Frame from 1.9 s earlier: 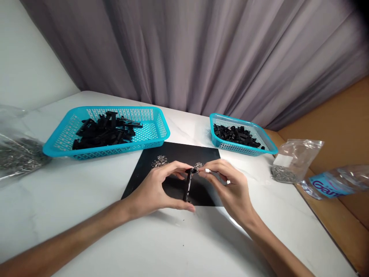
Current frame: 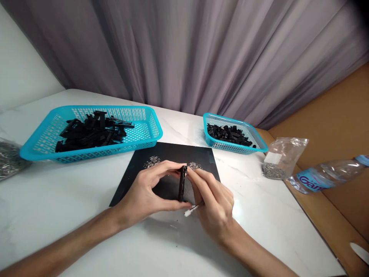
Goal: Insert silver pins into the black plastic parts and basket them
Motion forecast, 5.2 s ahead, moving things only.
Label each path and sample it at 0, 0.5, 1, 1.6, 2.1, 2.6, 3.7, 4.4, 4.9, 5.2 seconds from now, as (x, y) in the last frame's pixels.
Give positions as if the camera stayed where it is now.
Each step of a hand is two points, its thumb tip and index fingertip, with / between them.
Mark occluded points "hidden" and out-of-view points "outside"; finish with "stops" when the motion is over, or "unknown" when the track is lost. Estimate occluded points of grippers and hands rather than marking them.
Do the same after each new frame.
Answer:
black plastic part: (182, 184) (181, 183) (182, 187) (183, 188) (176, 183) (160, 159) (167, 164) (172, 168) (176, 176) (175, 176)
white cotton swab: (192, 209) (204, 202) (199, 189) (195, 178) (195, 171) (178, 183) (188, 175) (198, 170) (190, 182) (188, 184)
left hand: (188, 206)/(187, 169) (186, 208)/(187, 169) (187, 213)/(189, 172) (188, 214)/(189, 175) (180, 202)/(182, 168) (169, 176)/(162, 150) (179, 177)/(170, 151) (182, 184)/(175, 156) (184, 195)/(178, 162) (180, 190)/(177, 160)
right hand: (200, 186)/(189, 170) (198, 179)/(186, 171) (197, 170)/(198, 173) (201, 180)/(187, 171) (197, 175)/(189, 172) (177, 181)/(175, 182) (183, 178)/(180, 176) (197, 171)/(190, 174) (181, 186)/(182, 185) (180, 188)/(180, 191)

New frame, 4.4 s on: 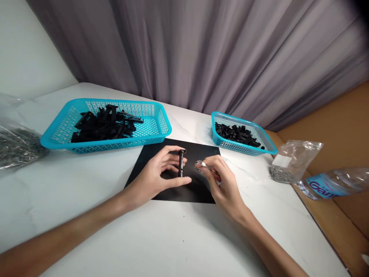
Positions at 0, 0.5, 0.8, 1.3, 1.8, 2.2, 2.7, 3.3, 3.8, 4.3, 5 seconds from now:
black plastic part: (181, 163) (184, 171) (184, 171) (185, 174) (186, 179) (186, 178) (185, 177) (184, 175) (183, 177) (209, 143) hidden
white cotton swab: (207, 167) (198, 178) (197, 180) (199, 186) (198, 185) (195, 184) (199, 184) (197, 187) (189, 190) (193, 176) (197, 161)
left hand: (191, 179)/(184, 152) (191, 190)/(187, 157) (188, 185)/(186, 156) (188, 187)/(188, 160) (188, 188)/(191, 166) (189, 186)/(192, 166) (189, 194)/(188, 162) (189, 190)/(188, 162) (184, 186)/(188, 165) (172, 151)/(164, 131) (132, 109)/(131, 110)
right hand: (206, 168)/(198, 170) (190, 181)/(190, 181) (189, 183)/(189, 186) (192, 191)/(187, 193) (189, 196)/(191, 191) (186, 195)/(191, 192) (202, 185)/(196, 188) (201, 190)/(193, 192) (198, 192)/(186, 193) (216, 152)/(216, 154) (191, 158)/(198, 169)

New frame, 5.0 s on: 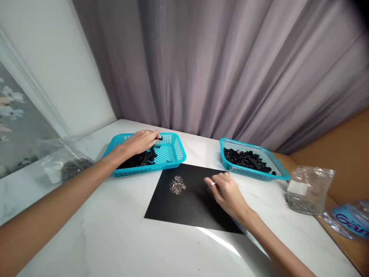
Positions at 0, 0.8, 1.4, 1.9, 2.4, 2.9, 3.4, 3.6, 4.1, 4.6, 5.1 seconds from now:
black plastic part: (159, 138) (165, 166) (165, 176) (181, 183) (190, 192) (193, 192) (194, 193) (195, 194) (196, 199) (196, 205) (195, 201)
white cotton swab: (213, 184) (194, 202) (185, 198) (214, 203) (214, 195) (210, 194) (211, 198) (208, 202) (208, 210) stops
left hand: (160, 139)/(159, 140) (175, 169)/(174, 168) (172, 162)/(174, 168) (182, 177)/(185, 186) (194, 207)/(196, 180) (196, 207)/(197, 178) (196, 208)/(199, 179) (196, 207)/(200, 180) (195, 211)/(201, 185) (192, 210)/(202, 189) (193, 212)/(200, 186)
right hand: (207, 181)/(214, 192) (186, 190)/(180, 185) (179, 185)/(176, 188) (203, 196)/(199, 193) (204, 194)/(206, 199) (203, 196)/(202, 196) (204, 198)/(202, 201) (199, 204)/(198, 207) (202, 213)/(197, 217) (196, 221)/(199, 219) (201, 220)/(198, 220)

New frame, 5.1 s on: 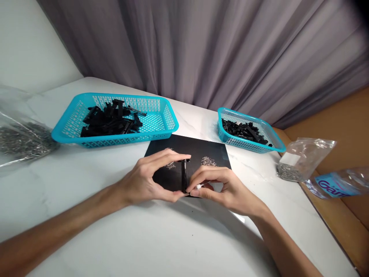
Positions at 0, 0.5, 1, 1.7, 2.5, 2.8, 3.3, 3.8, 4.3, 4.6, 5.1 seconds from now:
black plastic part: (184, 175) (183, 176) (178, 168) (178, 170) (175, 157) (175, 158) (186, 163) (188, 159) (184, 159) stops
white cotton swab: (201, 185) (199, 184) (190, 184) (189, 183) (205, 168) (216, 158) (218, 161) (218, 160) (218, 159) hidden hidden
left hand: (181, 187)/(190, 158) (180, 184)/(192, 160) (179, 179)/(187, 152) (178, 179)/(185, 154) (176, 169)/(178, 143) (176, 170)/(178, 145) (187, 179)/(188, 150) (192, 175)/(192, 148) (186, 173)/(186, 147) (185, 175)/(186, 148) (186, 176)/(188, 149)
right hand: (191, 195)/(187, 196) (183, 191)/(188, 191) (193, 187)/(185, 187) (197, 183)/(187, 184) (203, 168)/(198, 163) (213, 159)/(208, 159) (212, 161)/(211, 164) (212, 161)/(210, 163) (217, 159)/(214, 159) (222, 157)/(216, 155) (217, 159)/(212, 158)

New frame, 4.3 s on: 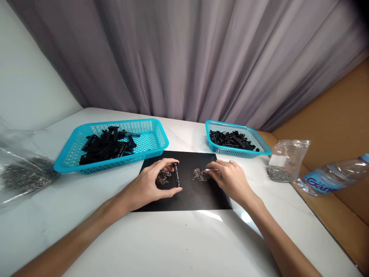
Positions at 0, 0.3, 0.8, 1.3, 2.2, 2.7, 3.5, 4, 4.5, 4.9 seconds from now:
black plastic part: (176, 175) (177, 177) (178, 177) (178, 178) (182, 182) (179, 172) (175, 172) (173, 166) (178, 170) (179, 174)
left hand: (179, 189)/(178, 163) (179, 190)/(178, 164) (180, 191)/(180, 165) (181, 191)/(180, 165) (184, 197)/(185, 170) (188, 185)/(178, 157) (183, 186)/(171, 158) (184, 176)/(171, 155) (186, 180)/(179, 160) (186, 184)/(182, 165)
right hand: (209, 170)/(207, 171) (213, 169)/(208, 167) (209, 171)/(205, 170) (212, 171)/(213, 174) (197, 176)/(198, 179) (190, 182)/(190, 182) (189, 182)/(187, 181) (189, 182)/(188, 181) stops

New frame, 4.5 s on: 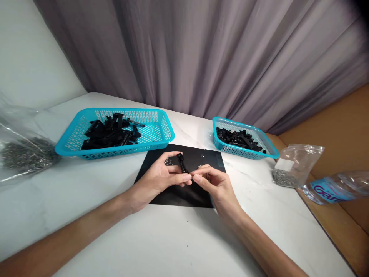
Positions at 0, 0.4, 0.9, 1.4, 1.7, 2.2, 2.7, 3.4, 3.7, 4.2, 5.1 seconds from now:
black plastic part: (183, 164) (184, 167) (190, 179) (191, 181) (190, 182) (191, 184) (190, 187) (182, 169) (182, 172) (187, 178) (188, 180)
left hand: (191, 174)/(184, 153) (191, 179)/(187, 159) (193, 197)/(193, 162) (194, 199)/(194, 167) (194, 199)/(194, 166) (194, 198)/(193, 168) (192, 202)/(193, 171) (186, 184)/(185, 155) (187, 187)/(186, 159) (190, 197)/(190, 165) (192, 198)/(192, 167)
right hand: (195, 177)/(193, 177) (195, 177)/(193, 179) (206, 171)/(201, 169) (206, 170)/(199, 169) (205, 171)/(197, 171) (200, 173)/(194, 172) (197, 178)/(190, 176) (198, 191)/(190, 186) (198, 187)/(195, 190) (203, 175)/(201, 177) (204, 171)/(200, 168)

